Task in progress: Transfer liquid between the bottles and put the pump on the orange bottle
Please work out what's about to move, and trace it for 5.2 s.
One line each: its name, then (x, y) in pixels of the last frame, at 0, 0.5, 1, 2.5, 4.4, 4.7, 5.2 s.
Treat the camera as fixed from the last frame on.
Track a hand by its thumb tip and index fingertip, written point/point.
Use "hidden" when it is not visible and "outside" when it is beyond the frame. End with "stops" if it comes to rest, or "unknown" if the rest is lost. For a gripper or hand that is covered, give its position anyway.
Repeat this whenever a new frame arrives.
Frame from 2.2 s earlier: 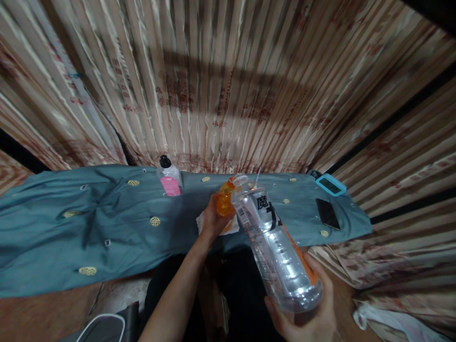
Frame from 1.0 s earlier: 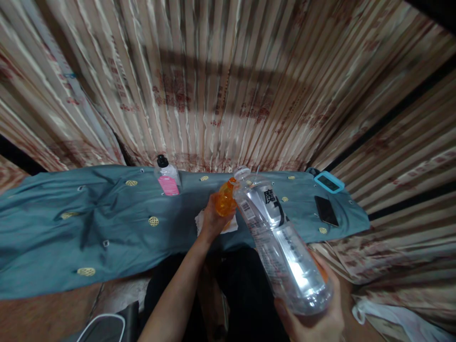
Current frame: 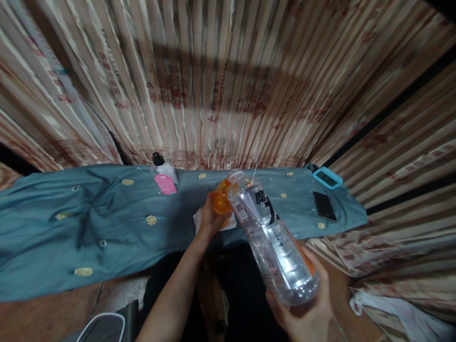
large clear plastic bottle with orange label: (274, 241) (273, 241) (274, 242) (277, 240) (279, 235) (282, 238) (285, 238)
right hand: (268, 279)/(302, 253) (265, 284)/(301, 253) (269, 281)/(302, 253) (271, 281)/(306, 249) (289, 280)/(300, 246) (294, 283)/(304, 250) (296, 285)/(308, 253)

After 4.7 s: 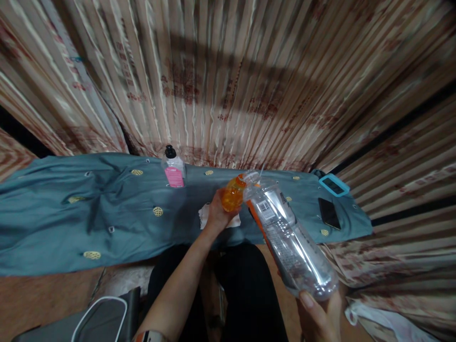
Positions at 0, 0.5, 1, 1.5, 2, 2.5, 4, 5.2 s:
large clear plastic bottle with orange label: (289, 239) (292, 240) (293, 241) (297, 241) (296, 243) (294, 243) (296, 244) (299, 244)
right hand: (300, 285)/(311, 253) (302, 287)/(314, 257) (299, 286)/(317, 255) (305, 285)/(323, 251) (300, 289)/(325, 250) (303, 292)/(325, 252) (305, 290)/(329, 251) (306, 290)/(331, 254)

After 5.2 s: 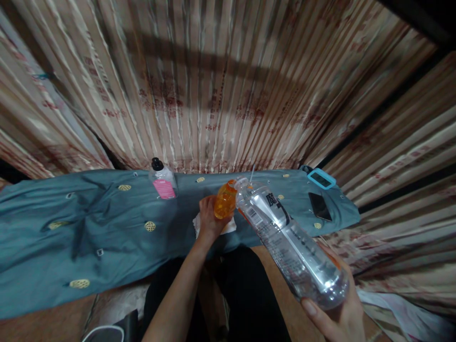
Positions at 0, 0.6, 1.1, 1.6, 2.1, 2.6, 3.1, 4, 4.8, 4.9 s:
right hand: (300, 289)/(321, 250) (300, 285)/(321, 250) (301, 286)/(320, 249) (302, 285)/(322, 249) (305, 285)/(316, 251) (301, 282)/(315, 251) (296, 284)/(315, 248) (296, 284)/(311, 250) stops

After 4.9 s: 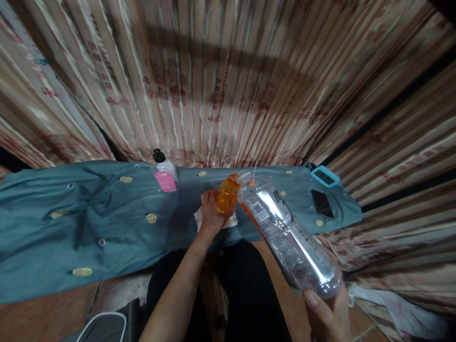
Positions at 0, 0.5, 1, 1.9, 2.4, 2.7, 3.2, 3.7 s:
right hand: (305, 280)/(313, 247) (308, 280)/(313, 246) (313, 279)/(315, 248) (312, 283)/(316, 246) (322, 300)/(313, 246) (319, 303)/(311, 246) (317, 294)/(317, 245) (318, 292)/(318, 245)

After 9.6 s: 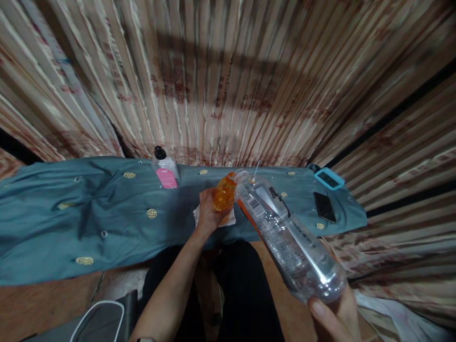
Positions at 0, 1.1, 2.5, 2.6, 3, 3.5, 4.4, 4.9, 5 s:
large clear plastic bottle with orange label: (289, 239) (289, 240) (286, 237) (285, 237) (279, 236) (273, 233) (198, 236) (134, 235) (133, 215)
small orange translucent bottle: (224, 193) (225, 192) (225, 192) (225, 193) (225, 193) (223, 195) (229, 201) stops
left hand: (228, 207)/(220, 192) (228, 207)/(220, 192) (230, 208)/(221, 192) (230, 207)/(221, 191) (229, 208)/(220, 191) (229, 209)/(216, 185) (198, 275)/(194, 232) (157, 248)/(144, 239) (160, 227)/(137, 216)
right hand: (310, 288)/(313, 246) (307, 287)/(311, 247) (309, 285)/(309, 247) (308, 285)/(308, 247) (307, 281)/(302, 250) (314, 268)/(290, 248) (241, 254)/(216, 249) (202, 258)/(194, 244) (217, 259)/(214, 242)

